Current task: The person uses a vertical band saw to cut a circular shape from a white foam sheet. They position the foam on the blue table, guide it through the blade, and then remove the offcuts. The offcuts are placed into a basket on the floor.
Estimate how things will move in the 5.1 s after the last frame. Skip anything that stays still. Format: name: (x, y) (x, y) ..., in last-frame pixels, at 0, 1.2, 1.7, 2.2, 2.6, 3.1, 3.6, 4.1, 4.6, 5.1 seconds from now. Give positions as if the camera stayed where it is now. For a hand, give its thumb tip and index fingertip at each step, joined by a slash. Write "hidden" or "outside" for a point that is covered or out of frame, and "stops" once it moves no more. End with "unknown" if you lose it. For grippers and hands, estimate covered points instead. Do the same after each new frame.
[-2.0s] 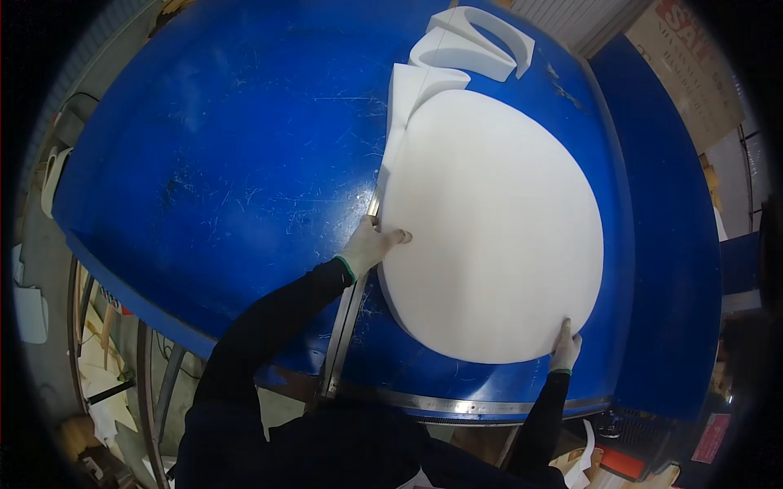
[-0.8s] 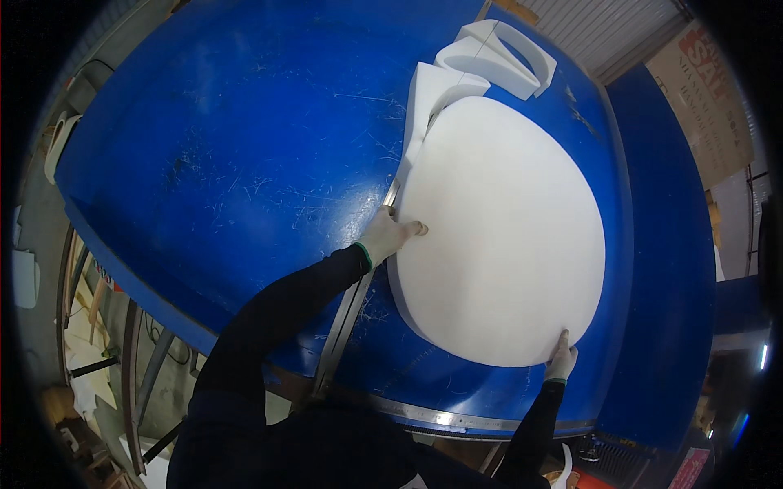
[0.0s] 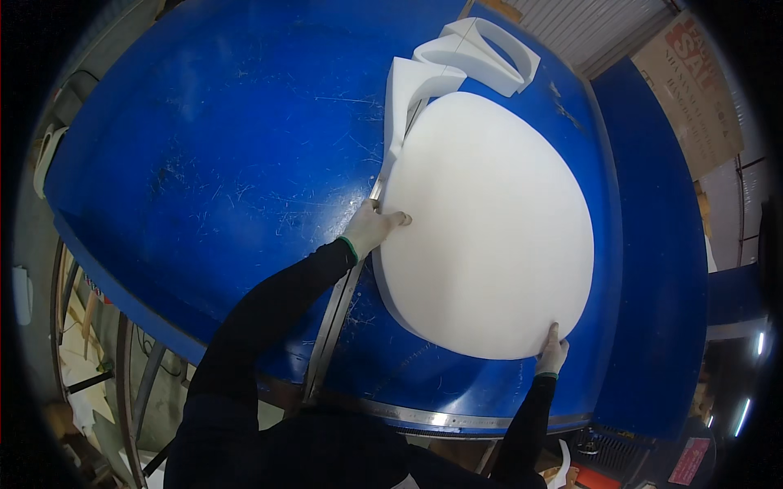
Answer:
round white foam disc: (486, 226) (489, 217) (493, 230) (515, 326) (487, 381) outside hidden hidden hidden hidden
long curved white foam offcut: (416, 78) (393, 84) (356, 86) stops
left hand: (409, 220)/(387, 210) (414, 203)/(400, 211) (364, 316)/(359, 300) (306, 408)/(310, 374) (296, 385)/(280, 357) (297, 355)/(304, 331) outside outside (265, 450)/(266, 434) (212, 303)/(211, 282)
right hand: (556, 324)/(554, 330) (557, 318)/(554, 327) (559, 329)/(562, 337) (480, 427)/(484, 424) (460, 484)/(457, 467) outside unknown

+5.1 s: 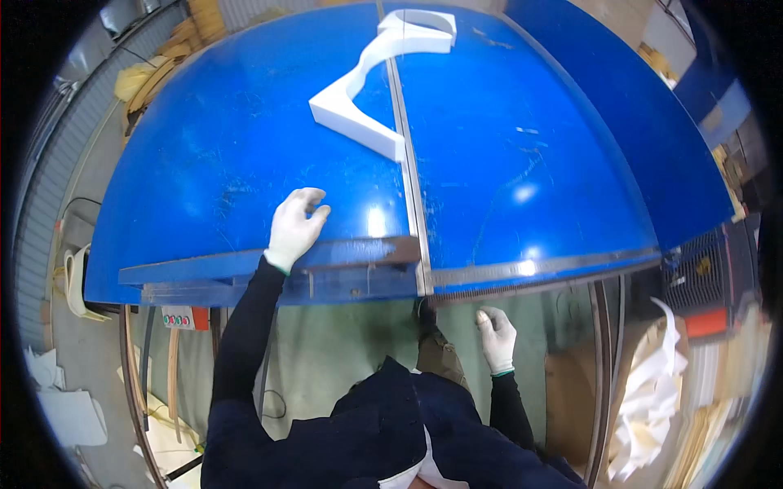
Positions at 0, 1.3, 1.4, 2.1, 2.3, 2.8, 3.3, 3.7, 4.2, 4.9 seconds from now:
long curved white foam offcut: (355, 81) (331, 67) (322, 64) (318, 57) (318, 65) (347, 53) (326, 62) (346, 42) (337, 49) (311, 78)
small tapered white foam piece: hidden hidden hidden (427, 99) (503, 136) (592, 174) stops
concave white foam wedge: hidden hidden hidden hidden hidden hidden (476, 124) (542, 155) stops
left hand: (326, 211)/(322, 195) (304, 172)/(291, 165) (310, 174)/(295, 165) (313, 120)/(305, 120) (300, 155)/(293, 153) (372, 180)/(370, 159) (326, 149)/(317, 147) (387, 185)/(379, 140) (315, 176)/(324, 133) (314, 175)/(312, 157)
right hand: (481, 313)/(482, 310) (406, 182)/(408, 171) (413, 177)/(415, 168) (445, 105)/(455, 103) (504, 132)/(515, 129) (426, 175)/(427, 147) (456, 125)/(466, 109) (428, 189)/(422, 155) (408, 172)/(414, 155) (460, 124)/(462, 106)

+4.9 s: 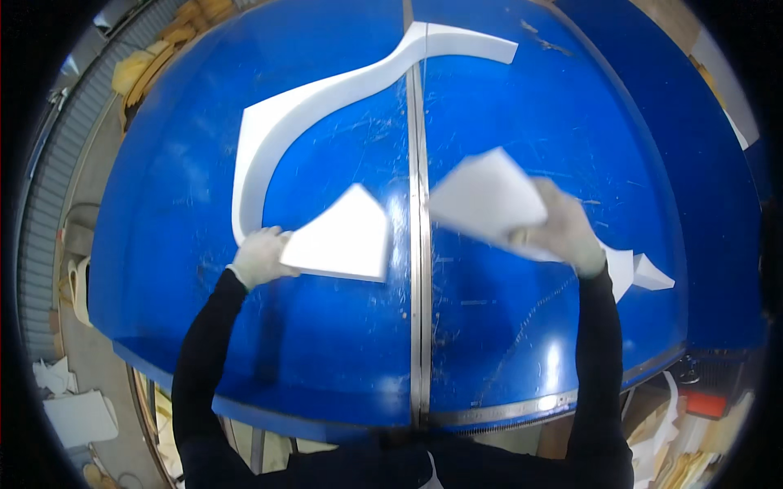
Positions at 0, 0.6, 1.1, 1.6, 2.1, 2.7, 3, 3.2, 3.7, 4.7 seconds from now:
long curved white foam offcut: (269, 128) (264, 138) (293, 82) (338, 132) (228, 211) (258, 231) (233, 213) (290, 222) (292, 192) (375, 331)
bunch of angular white foam pieces: (492, 202) (474, 320) (512, 153) (546, 397) hidden hidden hidden hidden hidden hidden
bunch of white foam blocks: hidden hidden hidden hidden hidden hidden (478, 185) (445, 295) (474, 219) outside
left hand: (292, 269)/(288, 239) (368, 262)/(360, 223) (307, 172)/(291, 166) (291, 327)/(280, 310) (408, 334)/(410, 305) (348, 258)/(314, 204) (330, 239)/(302, 203) (395, 313)/(384, 244) (352, 205)/(320, 172) (353, 373)/(343, 353)
right hand: (503, 236)/(511, 193) (480, 323)/(473, 275) (516, 164)/(517, 164) (520, 449)/(560, 421) (567, 464)/(609, 458) (449, 184)/(474, 173) (480, 207)/(496, 179) (457, 309)/(433, 247) (467, 190)/(472, 177) outside

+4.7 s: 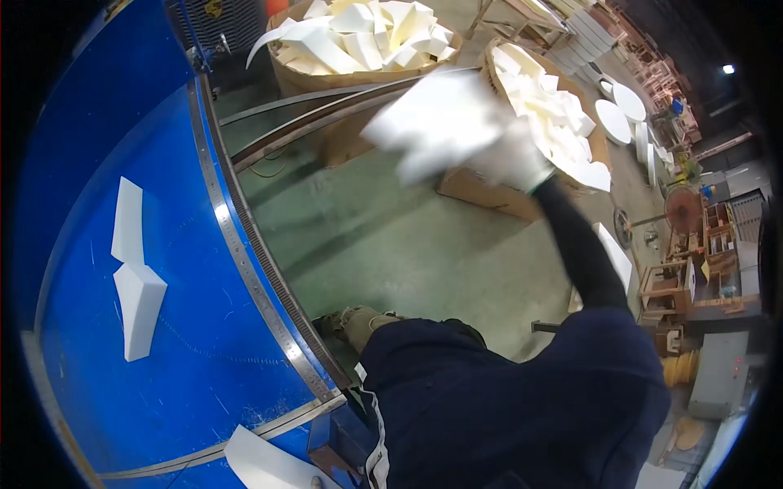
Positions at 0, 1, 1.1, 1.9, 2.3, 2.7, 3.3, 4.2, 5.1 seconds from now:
long curved white foam offcut: (269, 467) outside outside (241, 476) outside (225, 471) outside (116, 339) (270, 162)
small tapered white foam piece: (127, 220) (127, 220) (127, 220) (127, 220) (127, 220) (127, 220) (127, 220) (117, 312) (313, 198)
concave white foam wedge: (139, 306) (139, 306) (139, 306) (139, 306) (139, 306) (139, 306) (139, 306) (139, 306) (356, 112)
thick white foam wedge: hidden (128, 444) (137, 444) (116, 475) (116, 475) (116, 475) (116, 475) (96, 215) (396, 126)
slender white foam strip: hidden hidden hidden hidden (148, 386) (221, 404) (158, 397) (141, 184) (396, 154)
left hand: (308, 468)/(306, 472) outside outside outside outside (234, 465)/(221, 477) outside (118, 350)/(127, 340) (275, 193)/(274, 182)
right hand: (485, 146)/(502, 138) (146, 419)/(118, 399) (144, 410)/(118, 390) (183, 430)/(172, 421) (139, 407)/(130, 396) (199, 422)/(191, 430) (167, 424)/(141, 422) (122, 190)/(127, 202) (405, 125)/(379, 128)

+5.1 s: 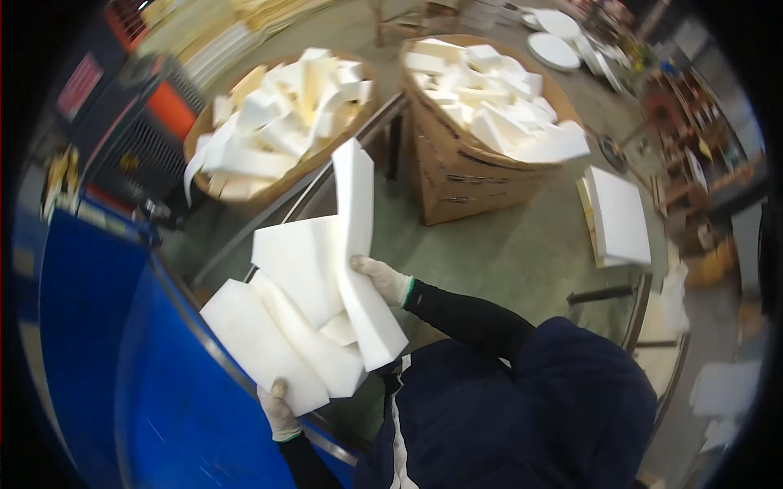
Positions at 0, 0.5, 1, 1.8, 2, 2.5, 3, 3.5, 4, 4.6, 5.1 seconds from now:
long curved white foam offcut: (259, 346) (467, 96) (462, 75) (427, 112) (446, 87) hidden hidden hidden hidden hidden hidden
small tapered white foam piece: (312, 336) (494, 149) hidden hidden hidden hidden hidden hidden hidden hidden hidden
concave white foam wedge: (300, 263) (535, 97) hidden hidden hidden hidden hidden hidden hidden hidden hidden
thick white foam wedge: (336, 312) (580, 88) hidden hidden hidden hidden hidden hidden hidden hidden hidden
slender white foam strip: (361, 257) (552, 147) (549, 121) (537, 159) (537, 159) (537, 159) hidden hidden hidden hidden hidden
square white foam sheet with drawn circle: (620, 216) (620, 216) (620, 216) (620, 216) (620, 216) (620, 216) (620, 216) (620, 216) (608, 214) (650, 181) (639, 73)
left hand: (280, 378)/(273, 355) (480, 123)/(473, 114) (457, 83)/(445, 69) (421, 111)/(414, 99) (440, 93)/(436, 71) (476, 175)/(477, 174) (565, 154)/(552, 133) (558, 154)/(543, 136) (555, 142)/(542, 127) (568, 157)/(552, 136) (569, 193)/(565, 202)
right hand: (350, 255)/(329, 264) (571, 123)/(546, 114) (541, 102)/(545, 106) (443, 194)/(440, 199) (473, 169)/(470, 175) (604, 244)/(611, 251) (612, 228)/(617, 239) (603, 247)/(597, 264) (605, 255)/(597, 260) (659, 203)/(655, 199) (682, 109)/(673, 98)

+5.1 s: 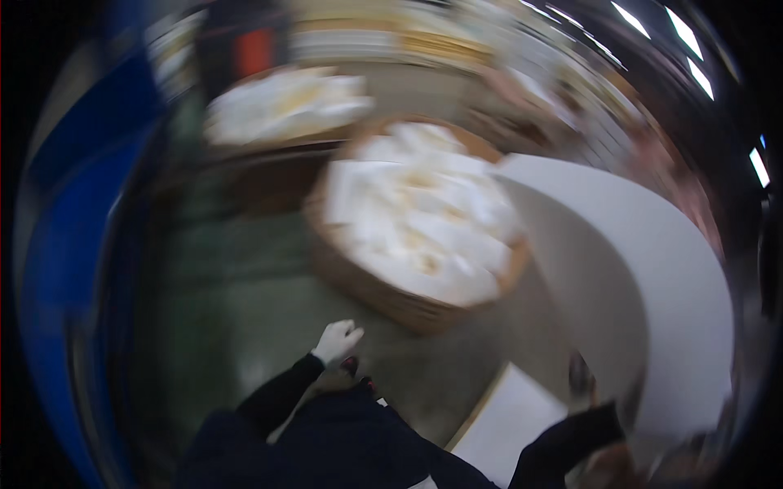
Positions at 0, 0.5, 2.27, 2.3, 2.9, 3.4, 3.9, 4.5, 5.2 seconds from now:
square white foam sheet with drawn circle: (642, 281) outside (88, 249) (86, 251) (65, 286) (65, 292) (44, 296) stops
left hand: (360, 330)/(351, 336) (154, 352)/(153, 353) (74, 377)/(74, 386) (74, 378)/(74, 386) (74, 379)/(76, 387) (60, 357)/(69, 367) (61, 364)/(65, 366) (59, 363)/(63, 364) (59, 351)/(63, 353)
right hand: (655, 354)/(653, 329) (294, 84)/(280, 80) (119, 198)/(125, 189) (118, 200)/(123, 191) (89, 225)/(95, 220) (89, 230)/(98, 231) (81, 241)/(91, 237) (76, 239)/(87, 239) (76, 227)/(86, 226)

